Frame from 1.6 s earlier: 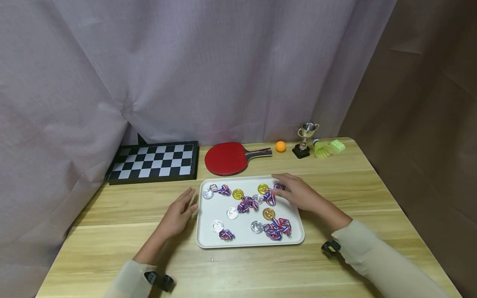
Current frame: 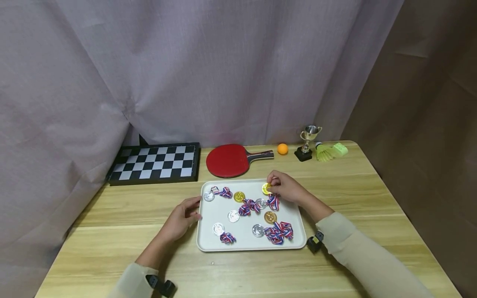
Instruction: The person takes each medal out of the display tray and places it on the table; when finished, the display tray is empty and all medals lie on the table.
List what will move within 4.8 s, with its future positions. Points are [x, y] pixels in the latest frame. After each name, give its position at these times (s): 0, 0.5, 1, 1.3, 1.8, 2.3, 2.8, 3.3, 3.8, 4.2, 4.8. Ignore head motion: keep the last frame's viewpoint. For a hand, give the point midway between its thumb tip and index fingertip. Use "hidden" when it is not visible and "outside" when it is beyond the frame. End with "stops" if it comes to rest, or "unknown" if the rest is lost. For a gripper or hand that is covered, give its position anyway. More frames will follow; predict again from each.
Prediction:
gold medal with striped ribbon: [267, 189] [287, 172] [302, 170] stops
right hand: [276, 185] [294, 168] [308, 167] [308, 167] [308, 167] [292, 177] [270, 196] [268, 201] [272, 202] [273, 197] [273, 192]

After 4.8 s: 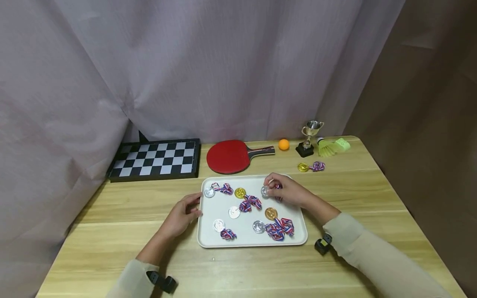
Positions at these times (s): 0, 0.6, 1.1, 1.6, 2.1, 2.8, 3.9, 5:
silver medal with striped ribbon: [265, 192] [324, 166] [335, 165] stops
bronze medal with striped ribbon: [271, 214] [271, 214] [271, 214] [271, 214] [271, 214] [271, 214] [272, 214] [281, 202]
right hand: [274, 188] [330, 162] [341, 161] [340, 161] [344, 158] [307, 178] [275, 215] [286, 198]

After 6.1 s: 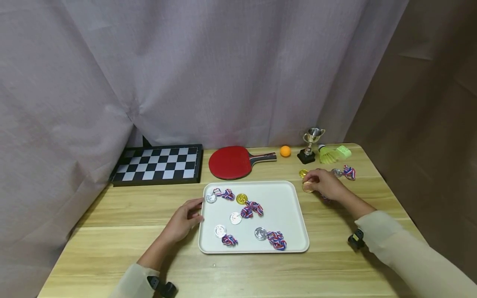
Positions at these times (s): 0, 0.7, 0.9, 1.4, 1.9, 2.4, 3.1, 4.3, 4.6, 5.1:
silver medal with striped ribbon: [260, 233] [260, 233] [260, 233] [260, 233] [260, 233] [260, 233] [265, 232] [332, 190] [340, 188] [340, 189]
right hand: [311, 184] [311, 183] [312, 180] [298, 191] [271, 225] [267, 232] [270, 231] [335, 185] [344, 183] [344, 186]

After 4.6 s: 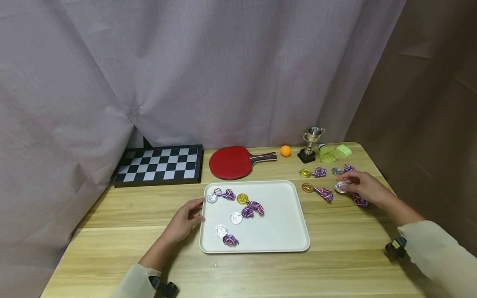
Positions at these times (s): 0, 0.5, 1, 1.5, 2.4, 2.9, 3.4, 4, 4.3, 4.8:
gold medal with striped ribbon: [242, 199] [242, 199] [242, 199] [242, 199] [242, 199] [243, 198] [245, 196] [275, 191] [303, 202] [314, 215]
right hand: [344, 182] [344, 185] [344, 183] [317, 182] [250, 196] [251, 199] [253, 194] [281, 188] [307, 198] [320, 210]

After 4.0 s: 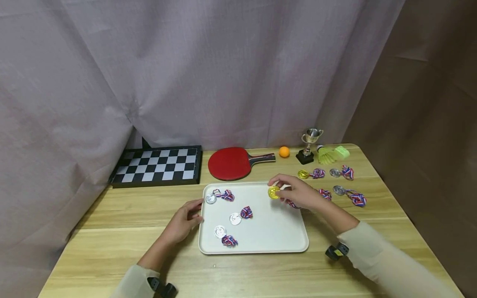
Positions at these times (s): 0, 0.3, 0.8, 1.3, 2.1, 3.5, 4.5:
gold medal with striped ribbon: [274, 192] [301, 203] [313, 215] stops
silver medal with striped ribbon: [235, 219] [235, 219] [235, 219] [235, 219] [235, 219] [236, 218] [277, 207]
right hand: [280, 189] [305, 199] [318, 210] [317, 210] [278, 199] [243, 218] [283, 204]

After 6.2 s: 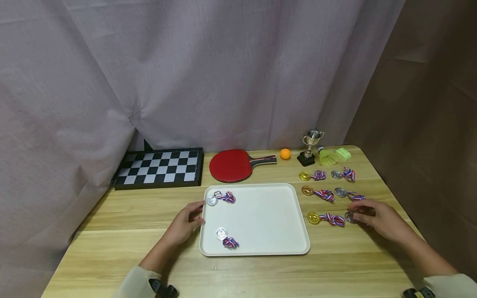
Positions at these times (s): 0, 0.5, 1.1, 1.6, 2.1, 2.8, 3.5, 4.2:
silver medal with striped ribbon: [212, 200] [212, 200] [212, 200] [212, 200] [211, 200] [216, 202] [256, 205] [322, 237]
right hand: [356, 210] [328, 197] [260, 196] [225, 195] [218, 200] [224, 199] [262, 203] [323, 233]

